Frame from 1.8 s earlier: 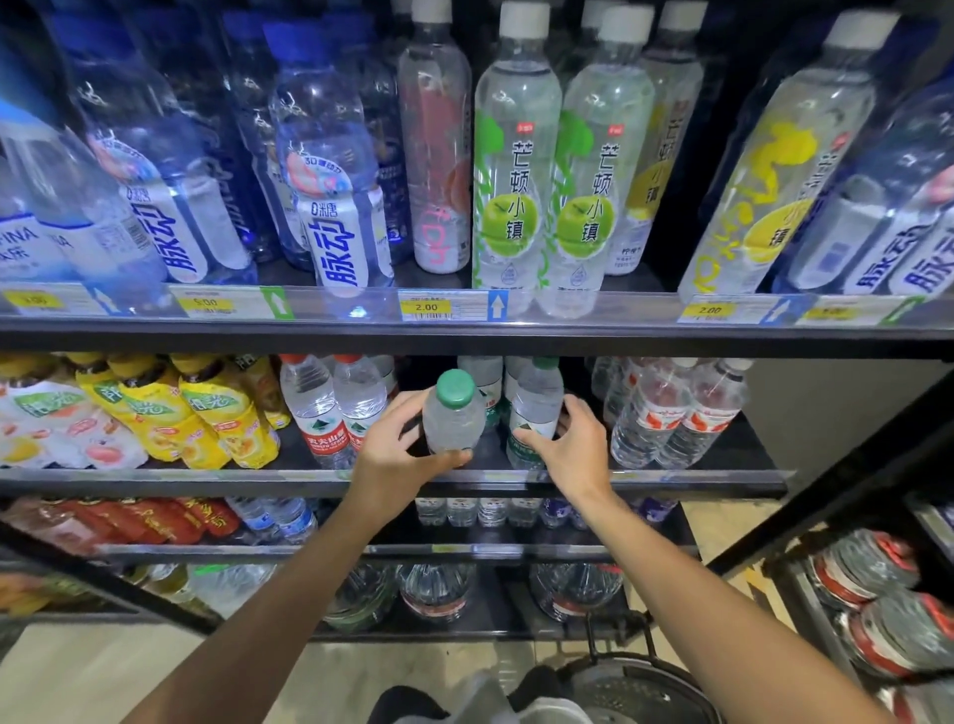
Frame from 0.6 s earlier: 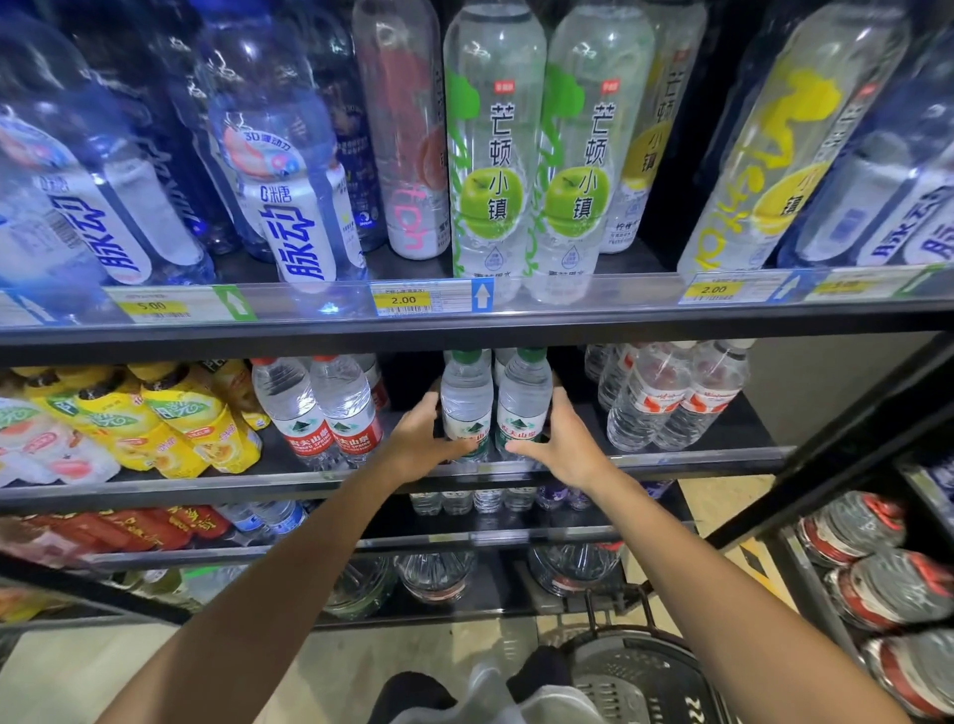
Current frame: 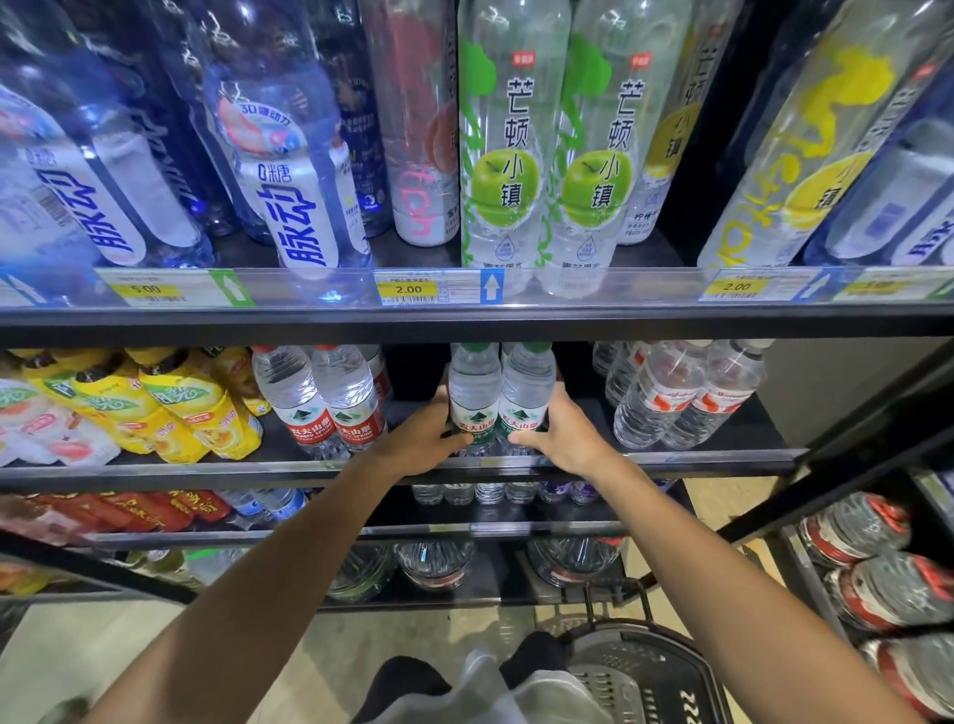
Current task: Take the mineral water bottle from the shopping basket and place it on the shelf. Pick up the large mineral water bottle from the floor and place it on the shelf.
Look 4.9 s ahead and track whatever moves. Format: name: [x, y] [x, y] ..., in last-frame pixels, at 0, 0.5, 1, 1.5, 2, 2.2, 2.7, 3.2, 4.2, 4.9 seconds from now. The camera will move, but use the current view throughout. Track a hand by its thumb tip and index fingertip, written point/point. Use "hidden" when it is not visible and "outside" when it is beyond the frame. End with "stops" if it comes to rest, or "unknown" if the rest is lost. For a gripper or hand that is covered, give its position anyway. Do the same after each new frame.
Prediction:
left hand: [468, 440]/[467, 390] [460, 466]/[444, 393] [537, 565]/[573, 493] outside unknown
right hand: [511, 439]/[526, 383] [525, 463]/[573, 384] [625, 612]/[650, 544] outside unknown

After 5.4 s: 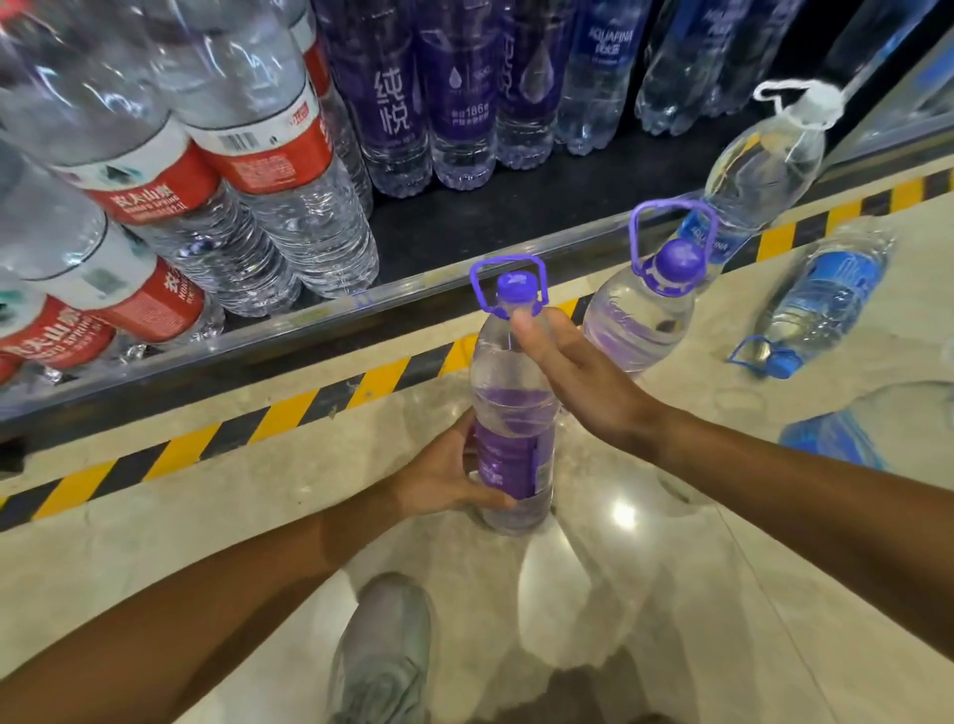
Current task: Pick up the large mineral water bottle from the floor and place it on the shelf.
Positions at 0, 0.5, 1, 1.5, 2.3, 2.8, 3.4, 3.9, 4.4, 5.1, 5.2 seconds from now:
large purple-label water bottle: [514, 411] [497, 402] [472, 45] [459, 68] [425, 113] [423, 110] stops
large purple-label water bottle: [638, 316] [638, 316] [638, 316] [638, 316] [638, 316] [638, 316] [630, 328] [630, 310] [640, 290] [641, 51] [622, 48]
left hand: [516, 504]/[506, 419] [513, 496]/[482, 426] [502, 226]/[437, 152] [497, 195]/[431, 143] [470, 221]/[410, 195] [461, 227]/[408, 189] [632, 400]/[613, 300] [616, 378]/[599, 291] [628, 370]/[615, 293] [616, 189]/[569, 91] [600, 176]/[557, 78]
right hand: [520, 317]/[502, 329] [513, 289]/[484, 319] outside outside outside/[440, 61] outside/[437, 6] [702, 216]/[678, 179] [629, 254]/[632, 242] [683, 198]/[654, 215] outside outside

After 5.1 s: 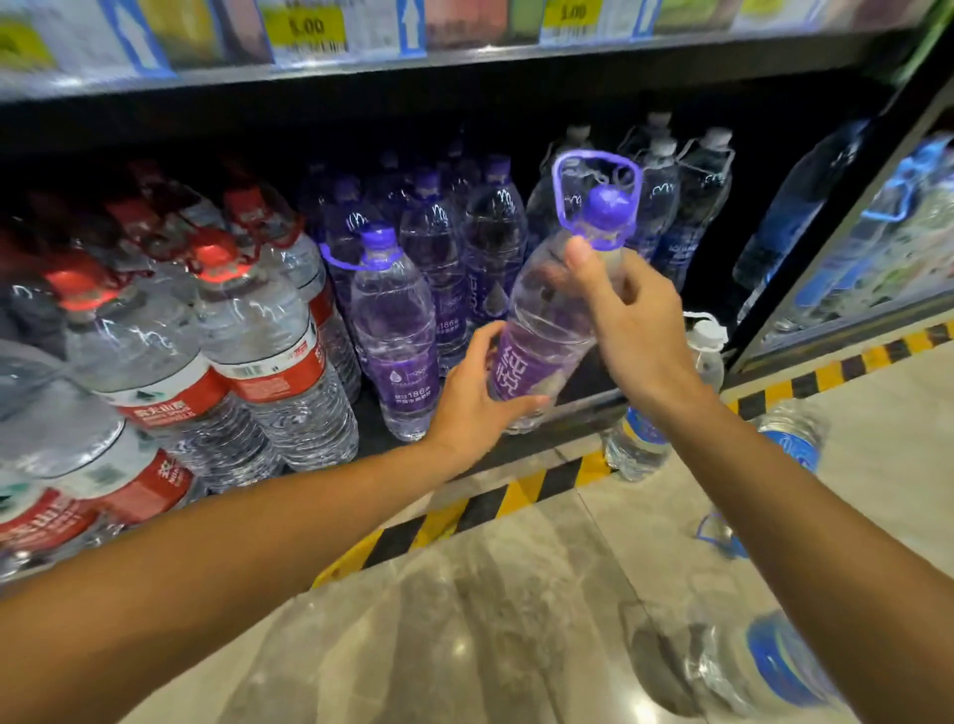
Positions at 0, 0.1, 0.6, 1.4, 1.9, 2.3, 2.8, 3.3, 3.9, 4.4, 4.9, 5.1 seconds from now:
large purple-label water bottle: [552, 318] [541, 312] [508, 322] [497, 323] [497, 322] [490, 317] stops
large white-capped Aquafina bottle: [775, 657] [775, 657] [775, 657] [775, 657] [775, 657] [775, 657] [846, 656] [818, 579] [817, 555] [755, 541] [652, 319] [638, 273]
left hand: [550, 403]/[510, 329] [539, 388]/[502, 318] [521, 383]/[483, 332] [512, 402]/[474, 353] [518, 432]/[469, 372] [585, 578]/[594, 496] [832, 715]/[850, 621] [785, 601]/[782, 534] [793, 643]/[769, 562] [754, 622]/[711, 558] [634, 408]/[595, 358] [634, 355]/[591, 309]
right hand: [578, 240]/[563, 271] [556, 244]/[549, 262] [505, 270]/[512, 264] [489, 265]/[497, 273] [490, 300]/[545, 292] [624, 479]/[654, 411] [906, 677]/outside [838, 519]/[800, 499] [840, 489]/[808, 471] [785, 465]/[743, 458] [684, 256]/[653, 260] [665, 233]/[640, 217]

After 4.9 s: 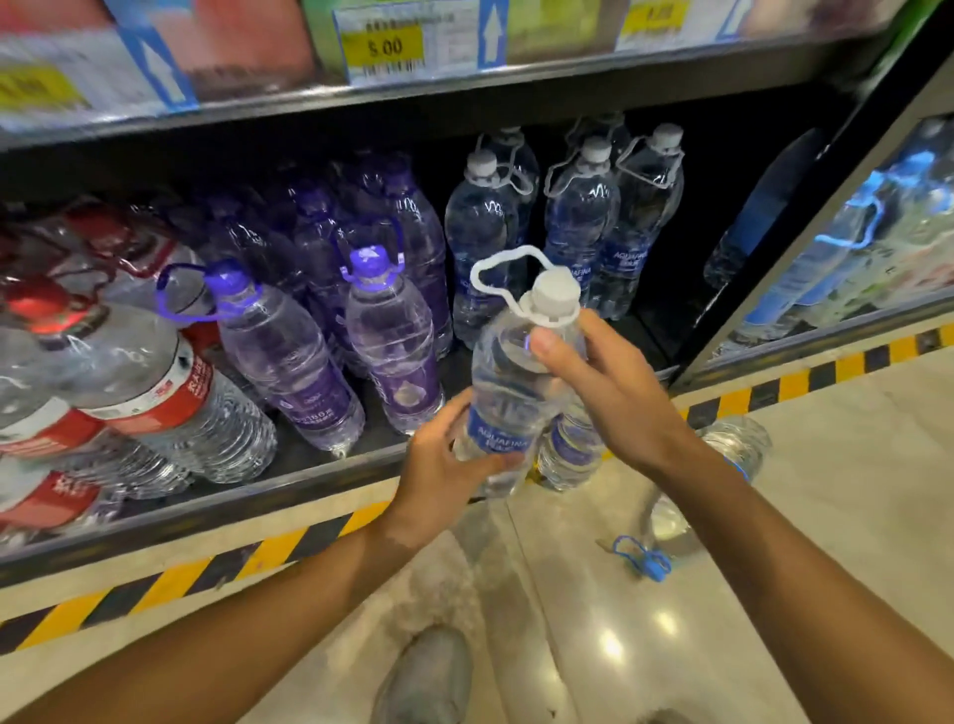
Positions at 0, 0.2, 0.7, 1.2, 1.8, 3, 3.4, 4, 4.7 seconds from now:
large white-capped Aquafina bottle: [517, 385] [512, 327] [510, 306] [504, 300] stops
large white-capped Aquafina bottle: [577, 440] [577, 440] [577, 440] [577, 440] [577, 440] [590, 423] [587, 428] [583, 423] [596, 436]
left hand: [519, 457]/[490, 397] [528, 398]/[493, 341] [528, 367]/[499, 317] [520, 372]/[489, 335] [506, 380]/[479, 337] [565, 476]/[562, 426] [581, 482]/[571, 431] [580, 478]/[565, 421] [591, 511]/[577, 450]
right hand: [538, 332]/[525, 318] [528, 296]/[521, 262] [521, 285]/[515, 258] [507, 262]/[514, 272] [504, 261]/[507, 266] [608, 389]/[650, 353] [589, 402]/[595, 387] [590, 396]/[592, 378] [614, 385]/[609, 380]

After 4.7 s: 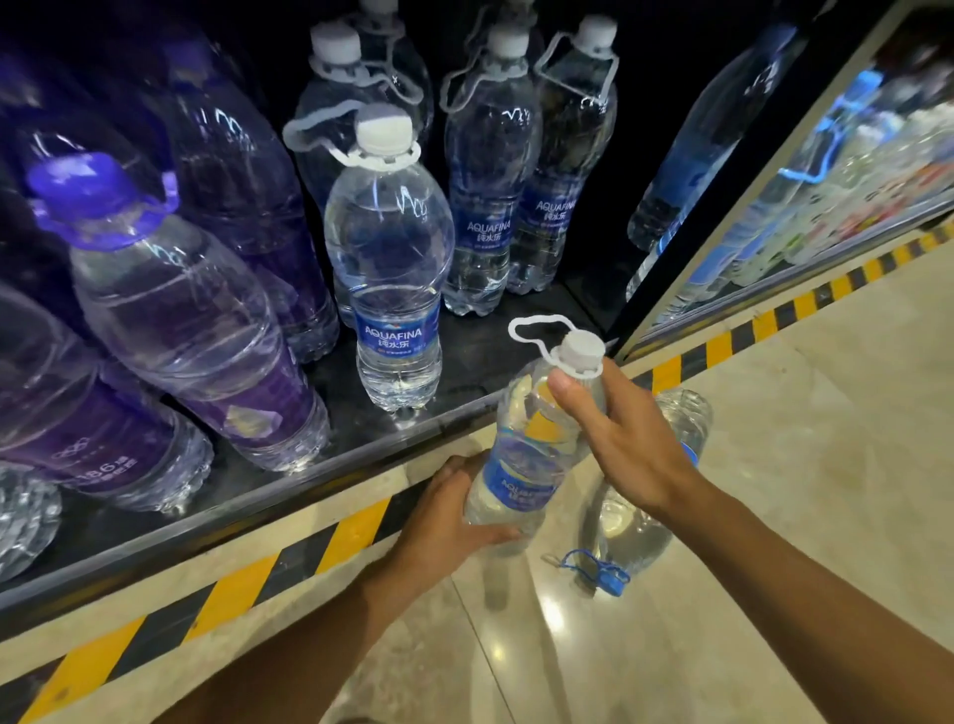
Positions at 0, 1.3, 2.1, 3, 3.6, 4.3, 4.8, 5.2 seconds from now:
large white-capped Aquafina bottle: [537, 440] [543, 230] [543, 241] [503, 250] stops
large blue-capped water bottle: [645, 496] [645, 496] [645, 496] [645, 496] [645, 496] [652, 494] [634, 471] [650, 447]
left hand: [536, 535]/[512, 455] [532, 330]/[475, 279] [442, 370]/[362, 327] [435, 424]/[353, 354] [652, 527]/[640, 458] [680, 559]/[627, 470] [617, 506]/[651, 433] [697, 548]/[645, 495]
right hand: [559, 372]/[548, 365] [563, 148]/[561, 142] [490, 340]/[525, 308] [489, 391]/[533, 326] [737, 508]/[704, 429] [699, 481]/[640, 422] [697, 528]/[655, 450] [705, 532]/[700, 459]

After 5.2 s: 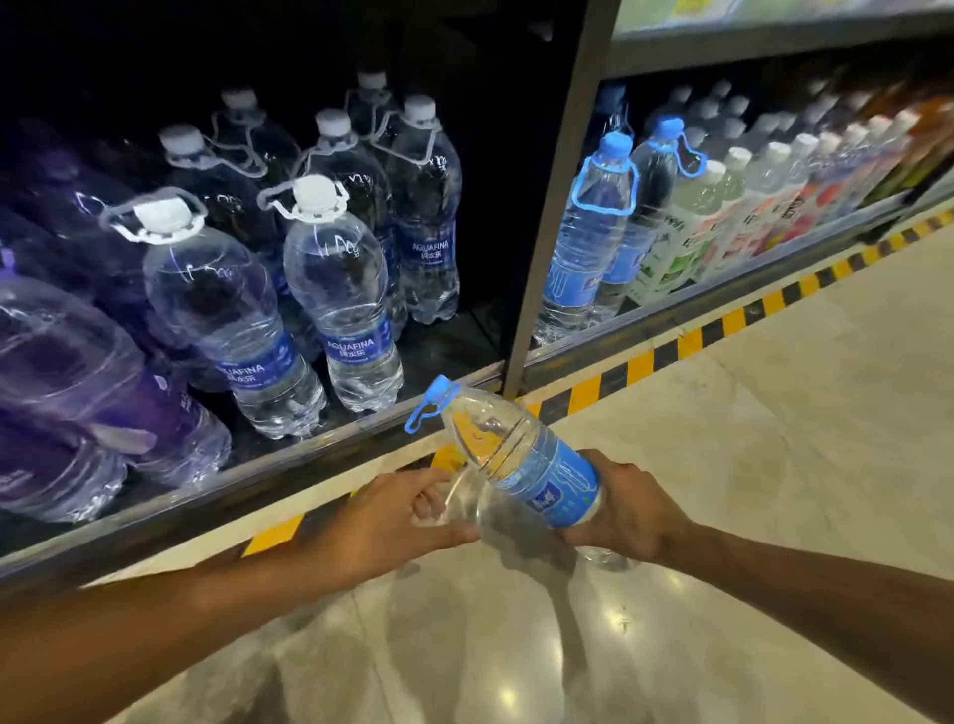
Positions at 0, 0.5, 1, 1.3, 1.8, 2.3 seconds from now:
large blue-capped water bottle: [522, 458] [507, 357] [477, 267] [463, 262] [450, 278] [448, 276]
left hand: [489, 538]/[472, 497] [532, 338]/[499, 298] [510, 289]/[478, 212] [488, 280]/[459, 211] [479, 274]/[432, 216] [491, 271]/[438, 222]
right hand: [555, 534]/[565, 468] [491, 461]/[526, 378] [441, 361]/[488, 290] [430, 343]/[472, 284] [425, 355]/[461, 314] [424, 359]/[463, 304]

